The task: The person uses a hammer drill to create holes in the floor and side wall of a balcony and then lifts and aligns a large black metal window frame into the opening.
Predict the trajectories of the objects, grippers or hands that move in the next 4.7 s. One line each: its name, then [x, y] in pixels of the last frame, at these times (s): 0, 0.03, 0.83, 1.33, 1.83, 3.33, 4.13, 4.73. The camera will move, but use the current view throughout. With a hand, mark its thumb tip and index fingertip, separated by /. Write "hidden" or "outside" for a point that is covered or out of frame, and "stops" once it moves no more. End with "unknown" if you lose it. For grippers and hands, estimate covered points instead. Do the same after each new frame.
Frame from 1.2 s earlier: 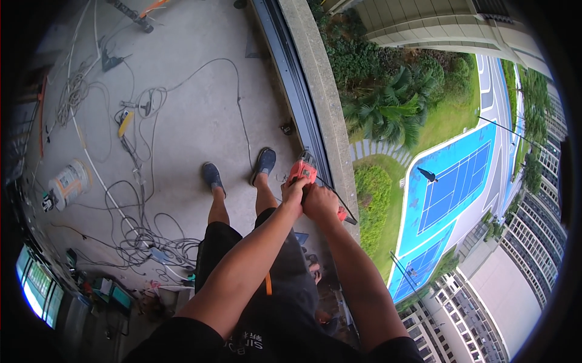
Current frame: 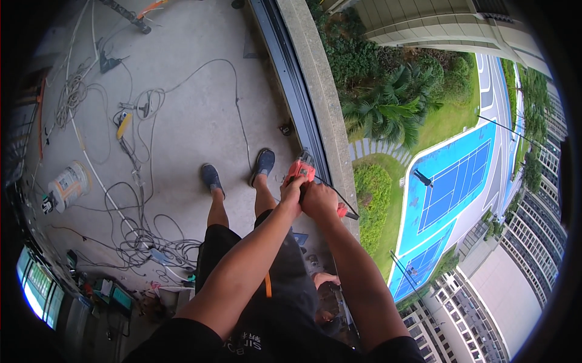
left hand: [305, 177]/[303, 174] [305, 177]/[303, 175] [306, 175]/[299, 172] [307, 175]/[299, 171] [306, 174]/[300, 171] [305, 172]/[302, 170] [304, 174]/[299, 172] [296, 182]/[290, 179]

